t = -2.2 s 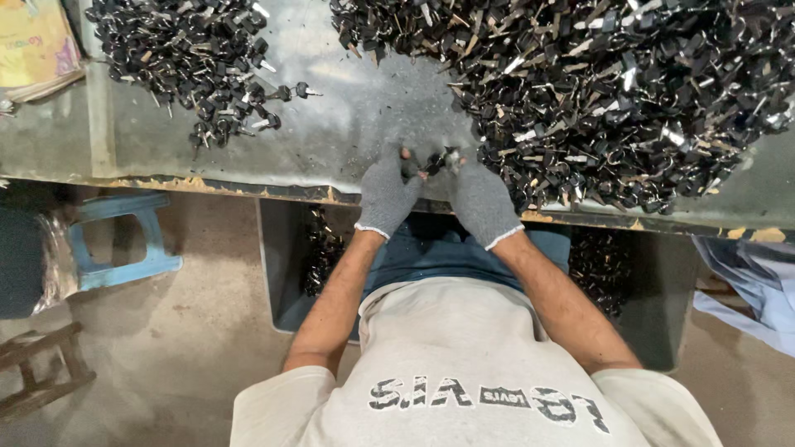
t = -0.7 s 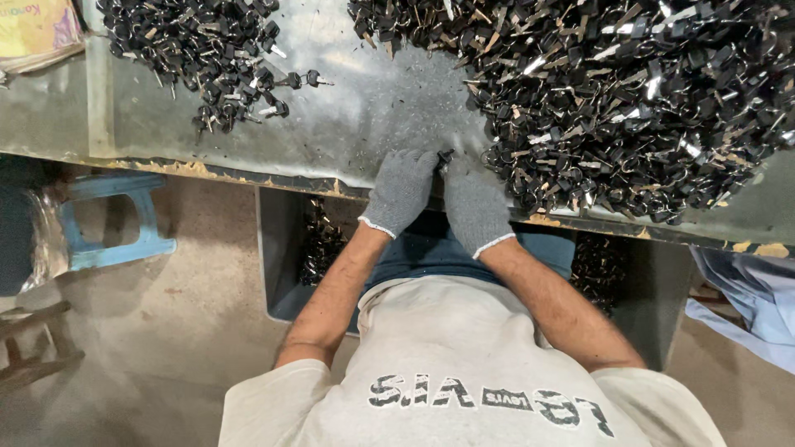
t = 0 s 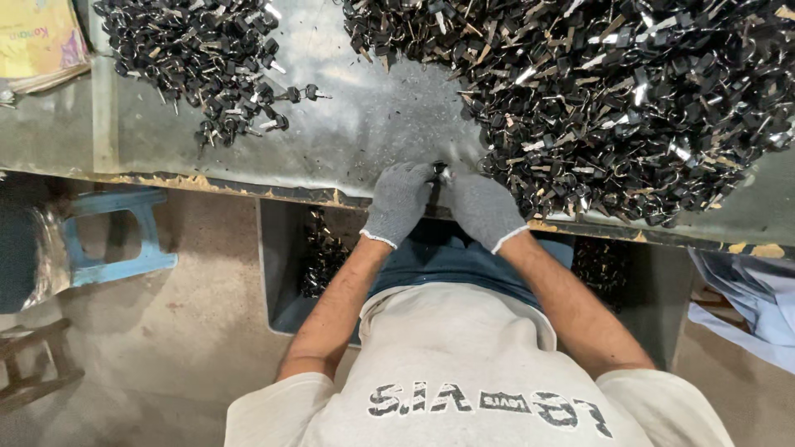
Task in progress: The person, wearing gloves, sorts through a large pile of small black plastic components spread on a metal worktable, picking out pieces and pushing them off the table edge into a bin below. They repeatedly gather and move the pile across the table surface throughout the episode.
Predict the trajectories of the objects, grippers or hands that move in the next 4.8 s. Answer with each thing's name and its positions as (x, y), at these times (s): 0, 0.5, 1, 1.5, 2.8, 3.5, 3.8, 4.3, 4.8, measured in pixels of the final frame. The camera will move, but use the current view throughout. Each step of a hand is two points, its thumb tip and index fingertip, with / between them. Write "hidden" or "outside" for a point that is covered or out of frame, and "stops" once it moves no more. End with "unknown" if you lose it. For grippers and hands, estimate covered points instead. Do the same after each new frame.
black-headed keys on a ring: (440, 171) (438, 170) (439, 177) (442, 176) (444, 161) (447, 180) (449, 177) (302, 94) hidden
left hand: (426, 187)/(433, 172) (424, 187)/(430, 163) (427, 186)/(424, 170) (425, 195)/(433, 175) (429, 184)/(434, 170) (433, 189)/(427, 186) (432, 196)/(430, 190) (448, 132)/(450, 120) (477, 113)/(476, 88)
right hand: (448, 192)/(449, 162) (441, 196)/(448, 188) (459, 202)/(463, 188) (443, 203)/(445, 186) (456, 191)/(460, 147) (458, 200)/(458, 168) (447, 207)/(452, 199) (455, 197)/(455, 178) (456, 205)/(457, 165)

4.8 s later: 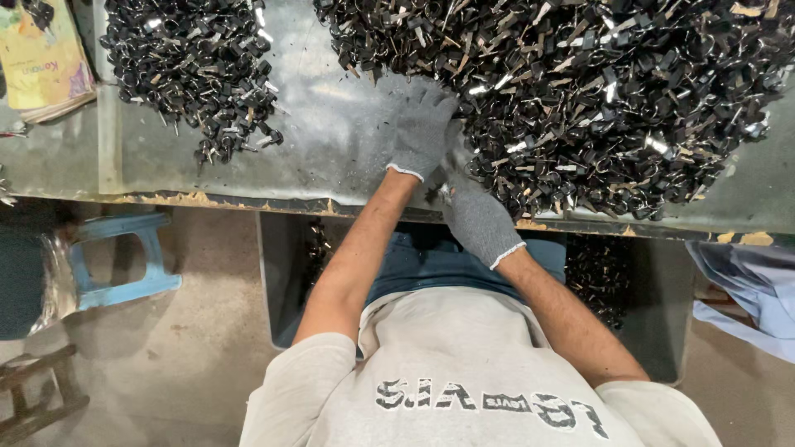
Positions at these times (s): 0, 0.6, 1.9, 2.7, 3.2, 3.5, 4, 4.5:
left hand: (463, 119)/(461, 95) (433, 184)/(432, 171) (440, 169)/(450, 155) (428, 180)/(429, 167) (428, 179)/(434, 160) (431, 180)/(426, 155) (426, 183)/(431, 167) (424, 185)/(434, 164)
right hand: (449, 209)/(448, 171) (447, 197)/(456, 188) (433, 225)/(442, 207) (449, 191)/(454, 184) (447, 186)/(448, 182) (453, 198)/(451, 167) (456, 197)/(459, 164) (436, 200)/(442, 192)

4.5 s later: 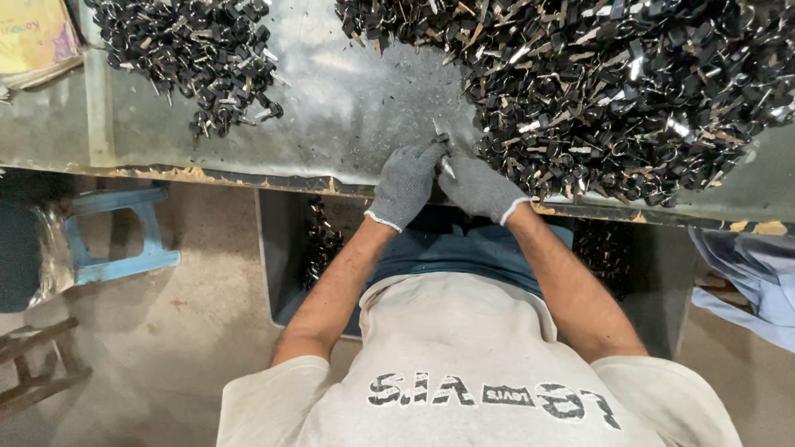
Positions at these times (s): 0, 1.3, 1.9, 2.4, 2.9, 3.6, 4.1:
black-headed keys on a ring: (441, 140) (378, 126) hidden hidden hidden hidden hidden
black-headed keys on a ring: hidden hidden (466, 154) (450, 141) (451, 145) stops
left hand: (429, 165)/(440, 144) (416, 153)/(408, 127) (451, 157)/(454, 135) (434, 163)/(437, 152) (434, 167)/(438, 152) (431, 168)/(438, 149) (427, 170)/(429, 147)
right hand: (441, 182)/(446, 173) (454, 180)/(464, 151) (465, 183)/(479, 170) (462, 173)/(468, 160) (460, 180)/(468, 145) (447, 184)/(455, 174) (466, 193)/(460, 165)

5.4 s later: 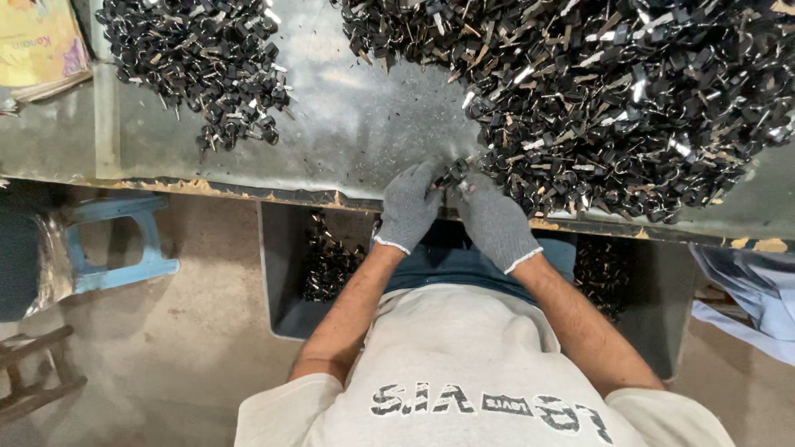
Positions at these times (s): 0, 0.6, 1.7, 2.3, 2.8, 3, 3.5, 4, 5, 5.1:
black-headed keys on a ring: hidden hidden hidden hidden hidden hidden hidden (449, 149) (450, 169) (451, 164)
left hand: (436, 189)/(436, 163) (439, 191)/(442, 177) (447, 192)/(442, 175) (436, 193)/(434, 183) (435, 199)/(434, 192) (436, 197)/(437, 185) (470, 117)/(473, 99) (441, 158)/(444, 140) (443, 166)/(455, 146) (443, 168)/(450, 154)
right hand: (461, 202)/(465, 187) (467, 190)/(479, 173) (470, 212)/(478, 182) (454, 199)/(463, 182) (458, 198)/(464, 198) (463, 194)/(465, 164) (454, 199)/(459, 164) (457, 198)/(460, 155) (444, 215)/(456, 200) (458, 193)/(471, 183)

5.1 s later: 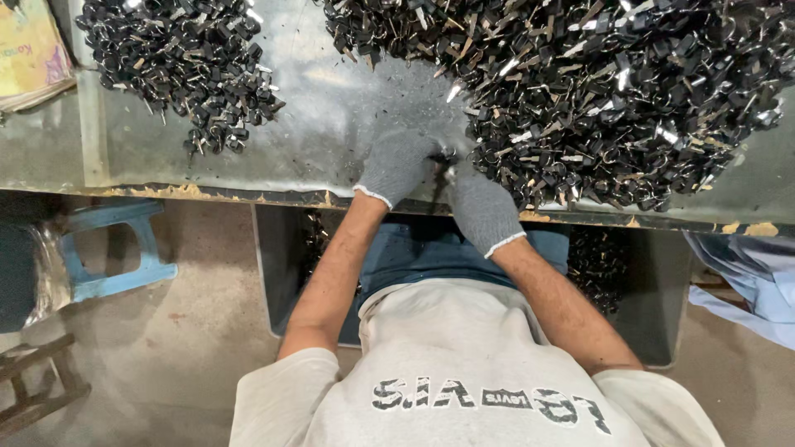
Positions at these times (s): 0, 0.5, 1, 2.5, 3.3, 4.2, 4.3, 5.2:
black-headed keys on a ring: hidden hidden hidden hidden hidden (437, 140) (448, 159) (439, 161)
left hand: (434, 163)/(440, 149) (429, 173)/(433, 164) (427, 176)/(430, 164) (420, 183)/(429, 168) (423, 183)/(428, 166) (446, 148)/(439, 119) (444, 164)/(440, 137) (428, 176)/(434, 163)
right hand: (450, 188)/(463, 178) (458, 180)/(464, 173) (453, 185)/(455, 181) (440, 182)/(454, 173) (453, 196)/(454, 172) (450, 210)/(454, 198) (456, 199)/(448, 166) (454, 179)/(460, 169)

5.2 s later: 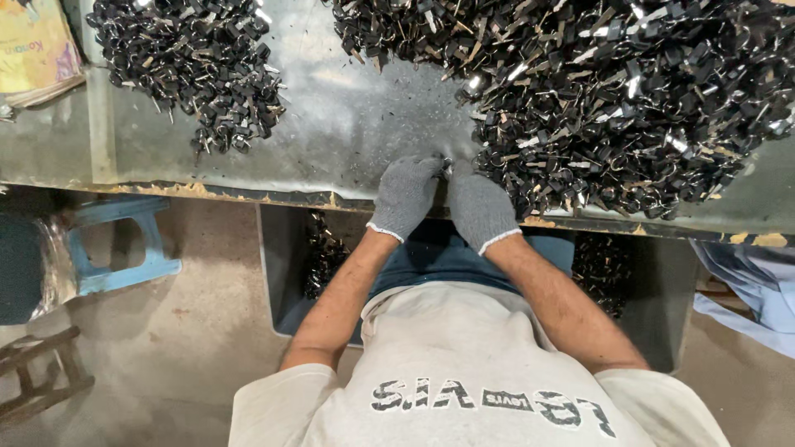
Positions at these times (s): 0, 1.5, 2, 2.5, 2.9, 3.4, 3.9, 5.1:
black-headed keys on a ring: (470, 89) (470, 89) (470, 89) (470, 89) (470, 89) (470, 89) (470, 89) (452, 173)
left hand: (433, 179)/(440, 166) (426, 181)/(423, 161) (430, 183)/(441, 169) (432, 185)/(438, 175) (429, 188)/(440, 166) (435, 190)/(430, 185) (428, 181)/(421, 176) (441, 183)/(437, 176)
right hand: (459, 182)/(465, 173) (464, 207)/(471, 182) (459, 193)/(462, 183) (463, 187)/(469, 177) (451, 191)/(455, 179) (464, 203)/(464, 165) (458, 200)/(465, 190) (465, 193)/(477, 176)

